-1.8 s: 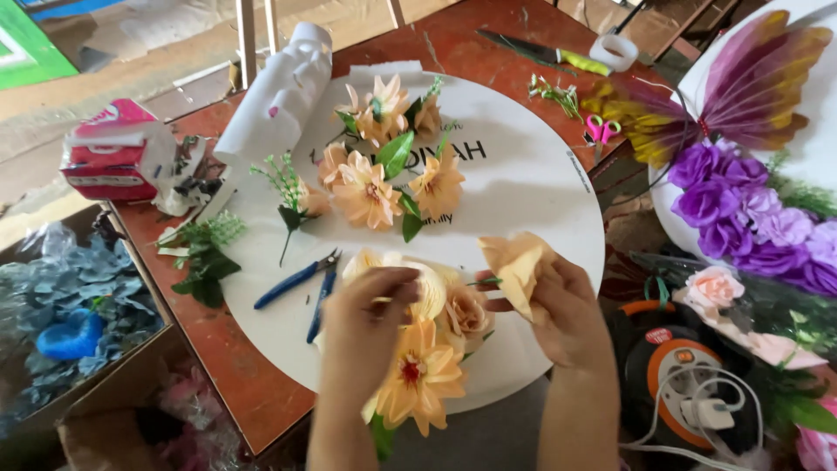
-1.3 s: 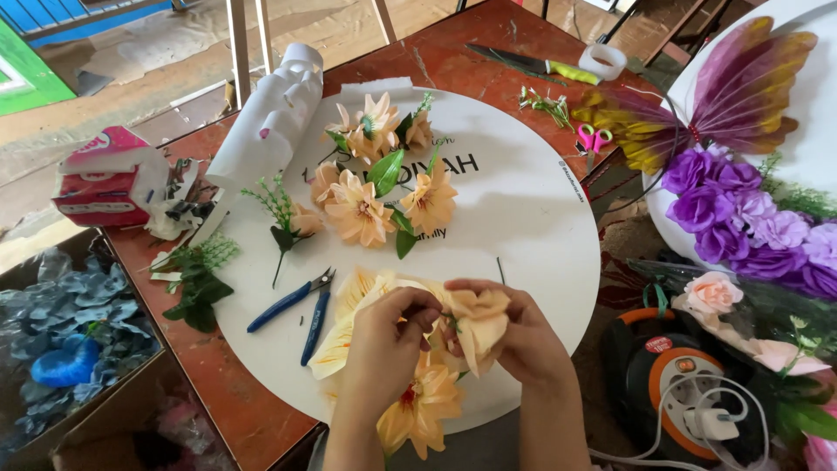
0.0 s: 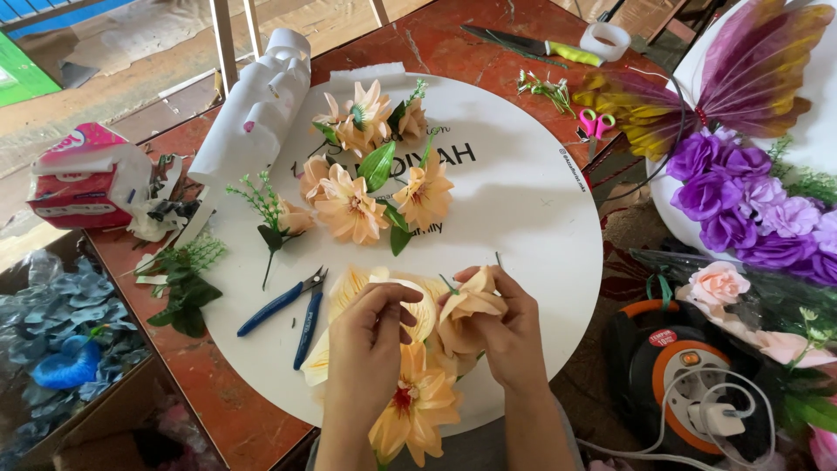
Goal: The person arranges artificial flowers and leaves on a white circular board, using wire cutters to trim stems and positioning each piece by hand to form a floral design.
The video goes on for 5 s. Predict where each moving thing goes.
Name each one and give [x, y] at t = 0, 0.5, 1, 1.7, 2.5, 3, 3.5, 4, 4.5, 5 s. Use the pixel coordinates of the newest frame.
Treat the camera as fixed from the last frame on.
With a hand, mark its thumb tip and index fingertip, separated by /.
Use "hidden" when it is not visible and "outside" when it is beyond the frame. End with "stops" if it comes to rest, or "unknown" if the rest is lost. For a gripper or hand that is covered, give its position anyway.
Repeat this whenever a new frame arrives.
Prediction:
peach fabric rose: [471, 307] [450, 312] [441, 328] [439, 327] [444, 318] [446, 317] [475, 309] [481, 317] [469, 330] [468, 328]
left hand: [387, 308]/[421, 306] [433, 319]/[446, 294] [419, 325]/[442, 312] [424, 327]/[435, 314] [438, 323]/[443, 310] [449, 313]/[436, 287] [410, 306]/[411, 273] [414, 304]/[413, 300] [419, 304]/[424, 282] [419, 310]/[439, 300]
right hand: [465, 315]/[457, 288] [448, 316]/[452, 294] [455, 321]/[454, 310] [463, 322]/[459, 301] [458, 335]/[440, 289] [450, 330]/[447, 294] [476, 304]/[468, 286] [485, 308]/[473, 295] [464, 327]/[448, 307] [461, 325]/[447, 304]

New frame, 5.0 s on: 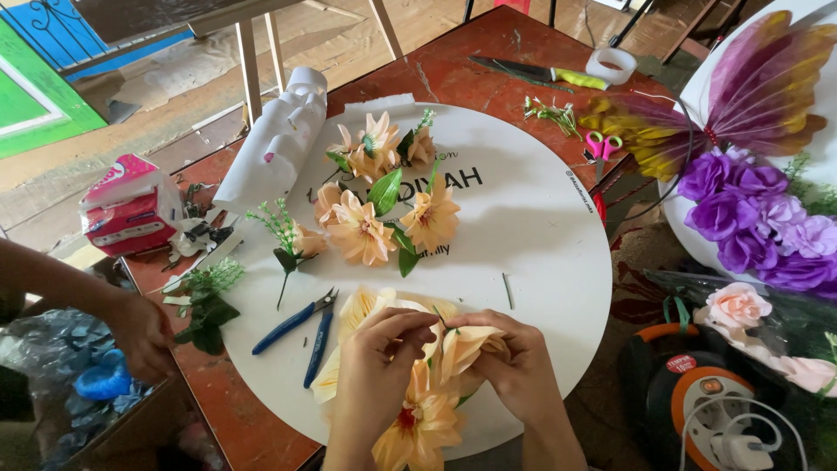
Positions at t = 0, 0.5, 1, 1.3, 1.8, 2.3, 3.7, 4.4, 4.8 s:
peach fabric rose: [468, 351] [471, 353] [481, 364] [483, 365] [484, 358] [518, 378] [475, 430] [476, 434] [478, 440]
left hand: [420, 332]/[440, 323] [426, 326]/[435, 318] [426, 343]/[436, 345] [429, 343]/[437, 346] [424, 344]/[435, 347] [446, 346]/[451, 336] [325, 320]/[329, 317] stops
right hand: [461, 348]/[447, 326] [466, 355]/[453, 335] [475, 365]/[457, 348] [476, 363]/[456, 350] [482, 356]/[463, 349] [512, 373]/[497, 355] [475, 431]/[508, 447] [464, 424]/[452, 414] [471, 422]/[452, 400]

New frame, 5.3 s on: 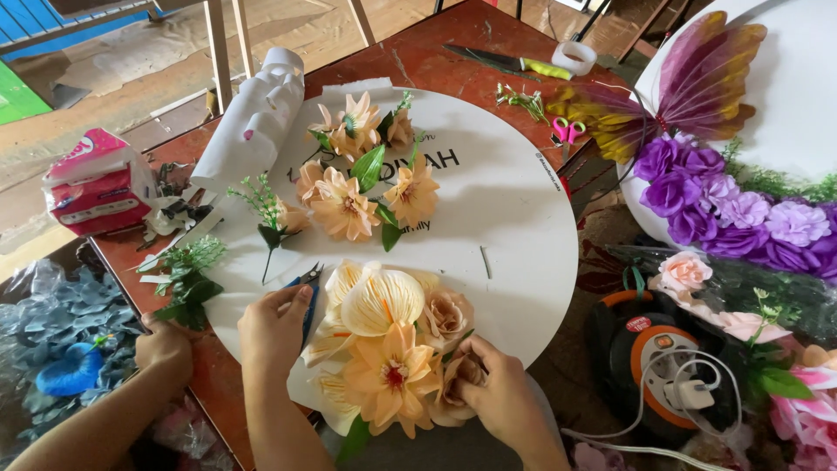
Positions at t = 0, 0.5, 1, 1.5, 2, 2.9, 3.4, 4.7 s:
left hand: [305, 289]/[307, 290] [297, 291]/[303, 288] [281, 300]/[301, 293] [345, 302]/[345, 314] [264, 283]/[251, 267] [154, 323]/[130, 328] [155, 320]/[134, 324] [165, 312]/[146, 316]
right hand: [455, 387]/[458, 375] [466, 369]/[461, 351] [492, 264]/[488, 259] [446, 297]/[440, 294] [452, 300]/[451, 281] [448, 307]/[431, 287] [437, 318]/[459, 318] [446, 333]/[474, 319]

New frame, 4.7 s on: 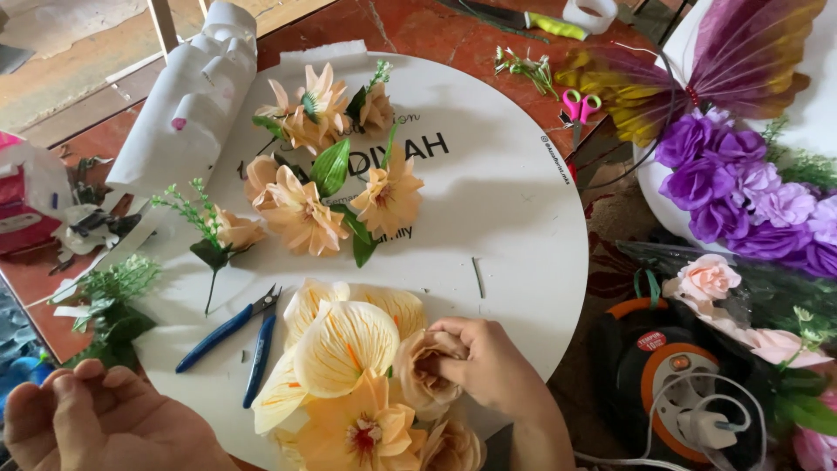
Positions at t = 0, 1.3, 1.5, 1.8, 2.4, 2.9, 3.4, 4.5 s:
left hand: [60, 378]/[28, 389] [76, 366]/[29, 376] [61, 375]/[38, 380] outside [85, 377]/[62, 369] [383, 376]/[389, 369] [423, 386]/[424, 376] [271, 333]/[277, 316]
right hand: [434, 366]/[468, 353] [456, 298]/[447, 294] [460, 296]/[453, 291] [464, 294]/[457, 287] [463, 300]/[455, 292] [467, 348]/[462, 323] [442, 379]/[436, 368] [478, 291]/[477, 293]

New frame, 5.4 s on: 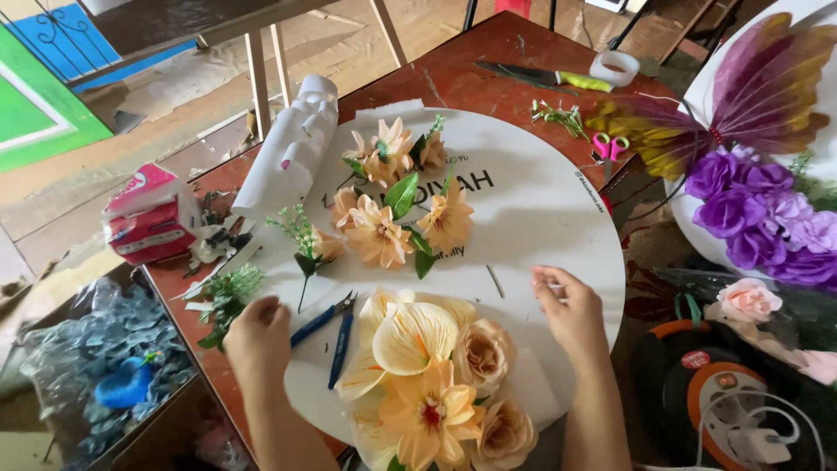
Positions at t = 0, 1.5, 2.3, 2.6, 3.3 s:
peach rosebud sprig with greenery: [314, 251] [564, 321] [556, 317] [586, 296] [605, 300]
left hand: [280, 309]/[280, 303] [518, 370]/[529, 371] [475, 342]/[482, 333] [430, 355]/[430, 322] [278, 357]/[282, 325]
right hand: [534, 283]/[529, 273] [596, 333]/[557, 305] [579, 321]/[556, 283] [613, 310]/[580, 277] [606, 313]/[592, 304]

